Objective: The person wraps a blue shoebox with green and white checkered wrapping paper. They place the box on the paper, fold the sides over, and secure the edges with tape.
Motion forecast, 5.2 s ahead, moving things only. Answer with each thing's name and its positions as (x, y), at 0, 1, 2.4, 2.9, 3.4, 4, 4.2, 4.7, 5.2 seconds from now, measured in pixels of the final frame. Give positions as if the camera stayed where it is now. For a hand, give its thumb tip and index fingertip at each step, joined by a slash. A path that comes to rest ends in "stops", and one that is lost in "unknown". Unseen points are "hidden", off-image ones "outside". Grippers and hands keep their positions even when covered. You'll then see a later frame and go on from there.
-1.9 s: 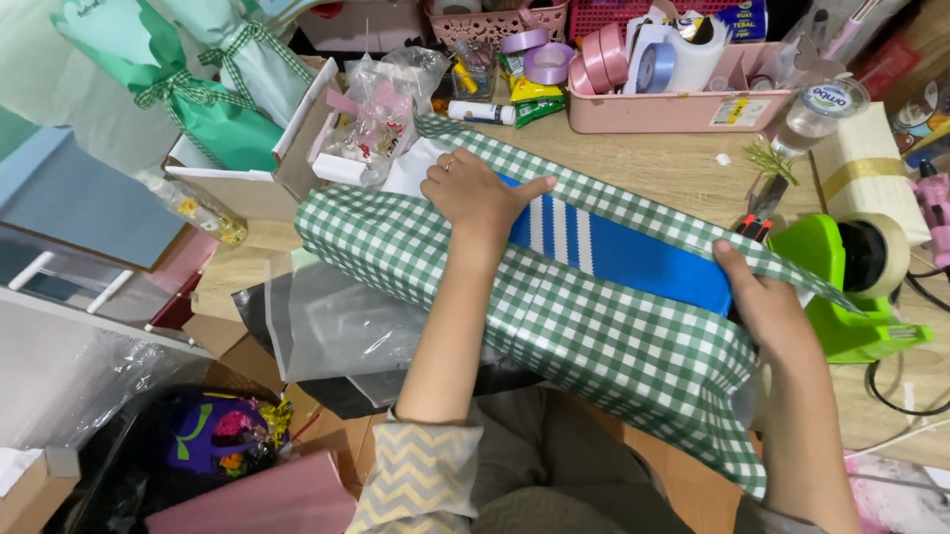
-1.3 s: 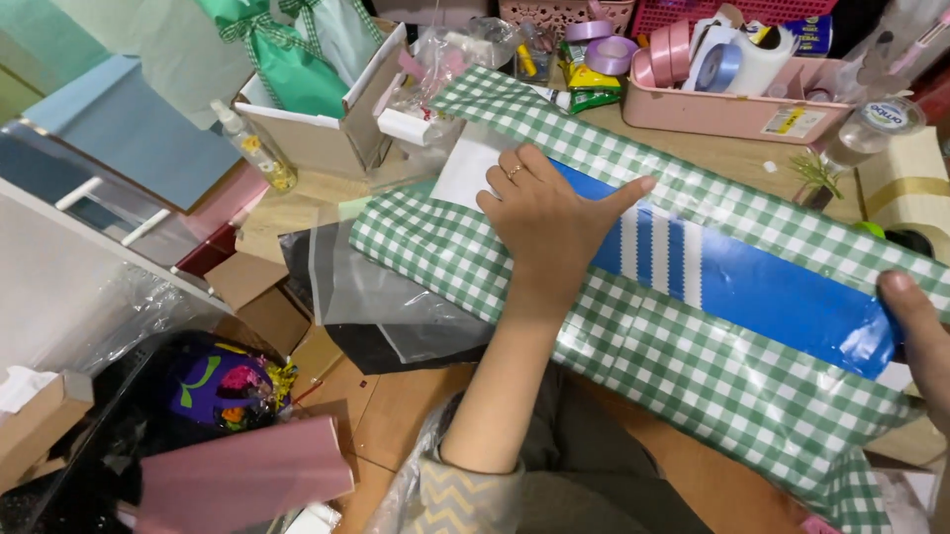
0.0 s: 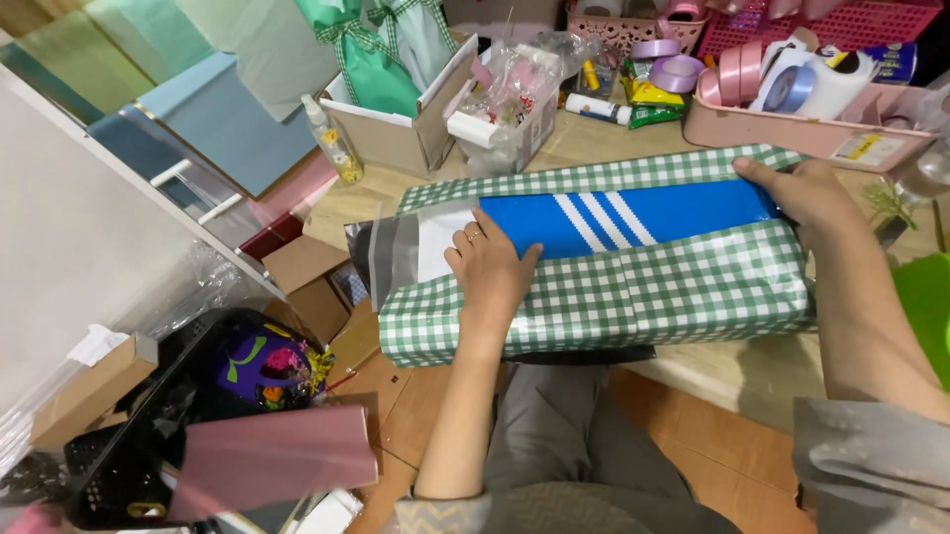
green and white checkered wrapping paper: (612, 285) (613, 276) (633, 276) (629, 280) (632, 274) (622, 266) (613, 264) stops
piece of clear tape: hidden hidden hidden outside outside (640, 170) (596, 186) (593, 205) (594, 205)
left hand: (538, 244)/(473, 207) (627, 238)/(605, 193) (624, 241)/(610, 203) (622, 242)/(609, 204) (621, 241)/(609, 201) (576, 218)/(589, 171) (572, 223)/(585, 176) (571, 221)/(589, 201) (576, 229)/(587, 212)
right hand: (731, 157)/(764, 182) (631, 221)/(640, 190) outside outside outside (647, 177)/(647, 175) (598, 202)/(602, 201) (591, 212)/(602, 215) (599, 203)/(604, 207)

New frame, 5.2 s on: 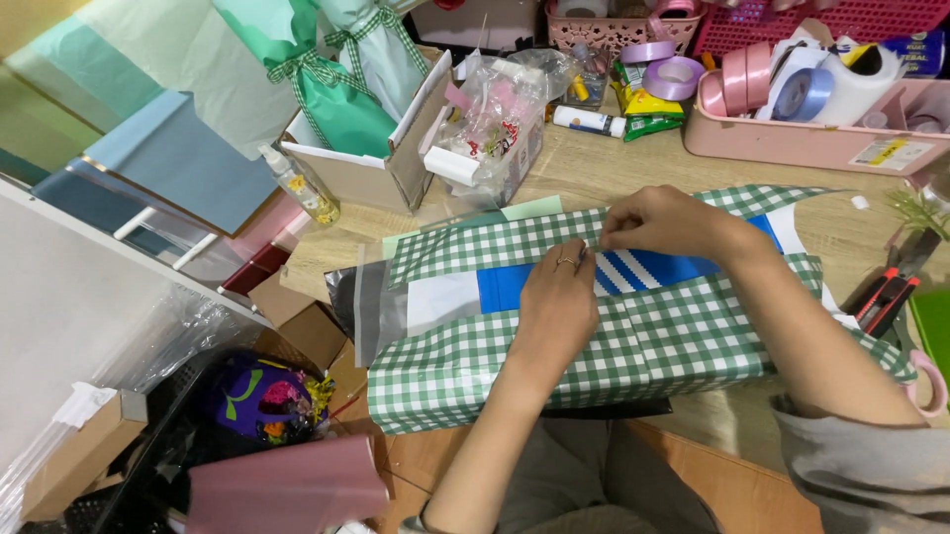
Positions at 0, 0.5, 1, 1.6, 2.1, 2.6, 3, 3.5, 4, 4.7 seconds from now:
blue shoebox with white stripes: (625, 271) (625, 271) (625, 271) (625, 271) (624, 273) (639, 281) (668, 252) (648, 297) (659, 337) (660, 356)
green and white checkered wrapping paper: (626, 322) (630, 323) (630, 322) (628, 333) (627, 326) (642, 337) (727, 305) (746, 343) (732, 356) (742, 421)
left hand: (578, 274)/(590, 253) (582, 279)/(592, 254) (578, 281)/(590, 255) (492, 311)/(491, 269) (528, 212)/(514, 218) (566, 237)/(529, 254) (557, 255)/(523, 262) (599, 354)/(563, 361) (586, 411)/(566, 359) outside/(581, 496)
right hand: (603, 246)/(608, 248) (610, 254)/(627, 236) (654, 246)/(692, 227) (768, 287)/(772, 275) (744, 420)/(739, 400) (728, 408)/(726, 382) (810, 379)/(831, 292) (800, 250)/(765, 232) (835, 371)/(805, 323) outside

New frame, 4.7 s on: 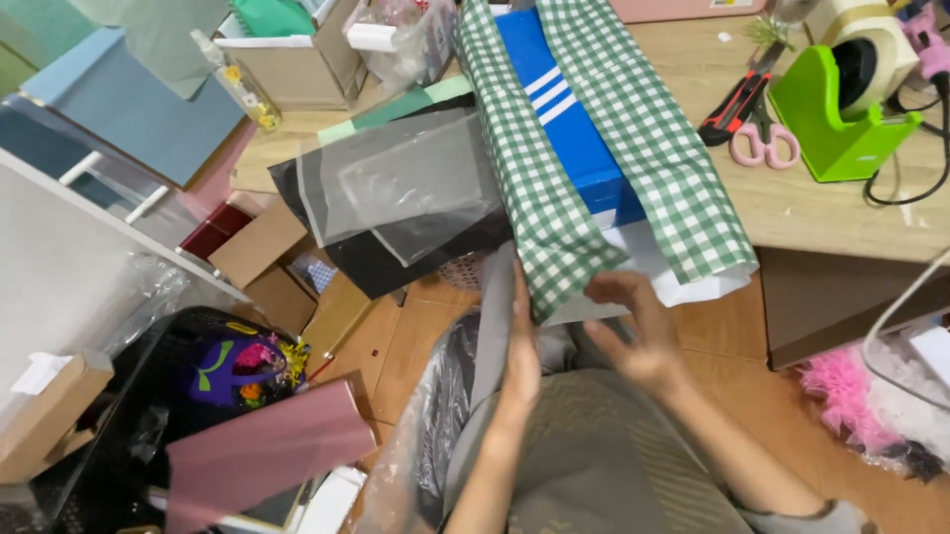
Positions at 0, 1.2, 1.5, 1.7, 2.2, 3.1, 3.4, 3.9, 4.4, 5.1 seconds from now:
left hand: (516, 295)/(516, 258) (546, 246)/(511, 236) (538, 254)/(501, 226) (535, 273)/(506, 221) (549, 272)/(509, 221) (537, 211)/(543, 175) (536, 208)/(543, 177) (542, 208)/(539, 171) (544, 234)/(500, 185) (548, 277)/(512, 237)
right hand: (591, 327)/(604, 279) (555, 273)/(549, 260) (590, 268)/(583, 257) (574, 267)/(550, 230) (562, 272)/(534, 243) (594, 296)/(566, 274) (684, 186)/(682, 179) (660, 225)/(664, 216) (635, 257)/(648, 230) (642, 256)/(643, 250)

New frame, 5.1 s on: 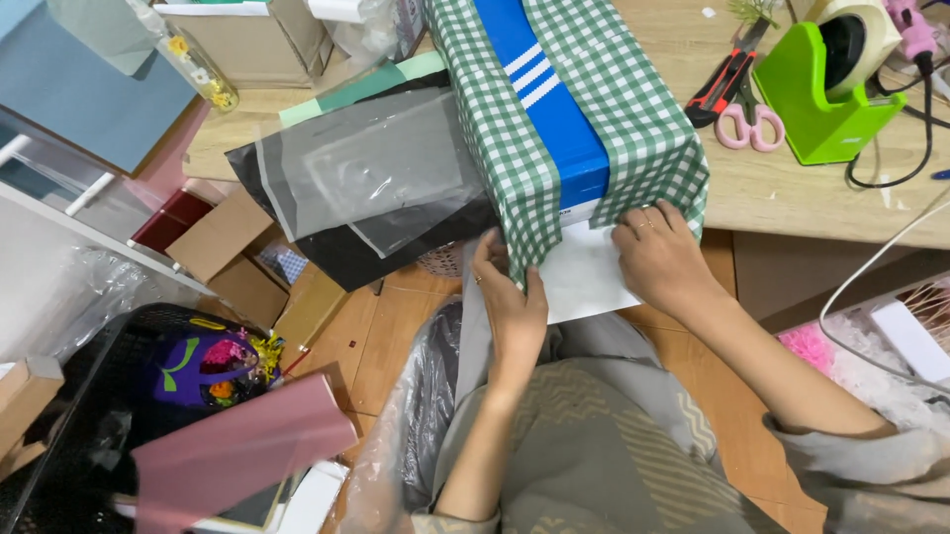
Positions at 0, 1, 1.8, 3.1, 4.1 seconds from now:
green and white checkered wrapping paper: (606, 104) (619, 111) (625, 109) (606, 106) (604, 109)
left hand: (530, 273)/(491, 232) (505, 268)/(517, 252) (536, 281)/(500, 231) (540, 279)/(505, 233) (520, 284)/(551, 254)
right hand: (624, 245)/(625, 239) (519, 295)/(515, 250) (551, 320)/(540, 295) (632, 239)/(645, 224) (663, 242)/(646, 246)

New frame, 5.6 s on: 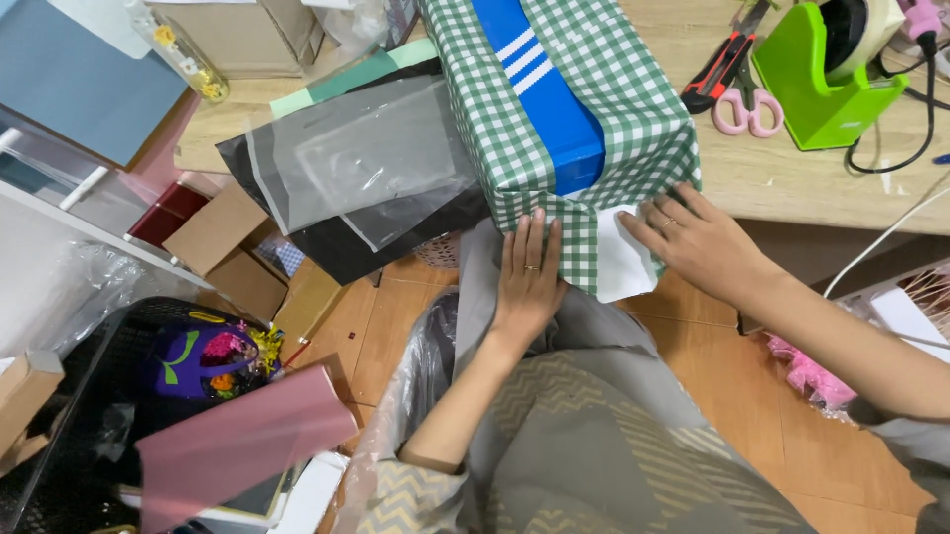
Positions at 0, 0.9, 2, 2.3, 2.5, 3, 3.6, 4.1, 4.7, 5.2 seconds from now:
left hand: (570, 266)/(560, 225) (554, 258)/(576, 227) (560, 261)/(577, 226) (591, 278)/(626, 233) (612, 260)/(640, 217) (650, 242)/(655, 211) (650, 258)/(634, 252) (631, 215)/(646, 198) (629, 209)/(646, 199) (624, 225)/(649, 211)
right hand: (658, 233)/(629, 220) (654, 244)/(647, 240) (679, 213)/(690, 207) (672, 204)/(687, 204) (671, 199)/(685, 196) (667, 206)/(685, 194) (654, 201)/(642, 195) (670, 222)/(643, 210) (669, 250)/(645, 212) (650, 222)/(636, 212)

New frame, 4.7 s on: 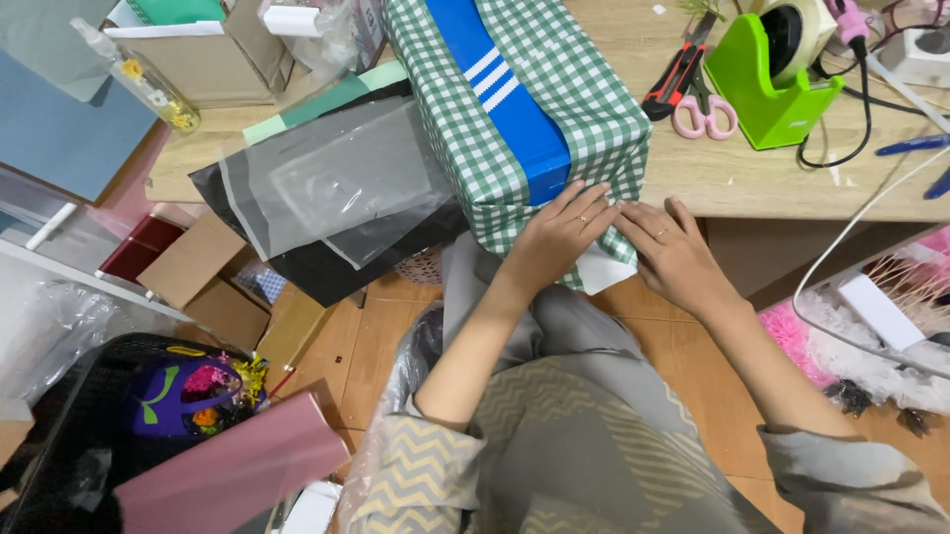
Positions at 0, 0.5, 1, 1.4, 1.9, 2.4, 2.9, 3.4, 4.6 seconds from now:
left hand: (598, 216)/(614, 205) (594, 231)/(618, 216) (522, 282)/(539, 253) (544, 250)/(571, 232) (548, 261)/(579, 245) (546, 265)/(576, 248) (559, 264)/(570, 237) (555, 262)/(570, 240) (566, 204)/(552, 205)
right hand: (641, 252)/(615, 217) (620, 227)/(606, 218) (595, 255)/(591, 220) (609, 267)/(592, 228) (619, 258)/(606, 229) (606, 251)/(582, 229) (612, 234)/(587, 221) (621, 238)/(582, 218) (608, 200)/(610, 192)

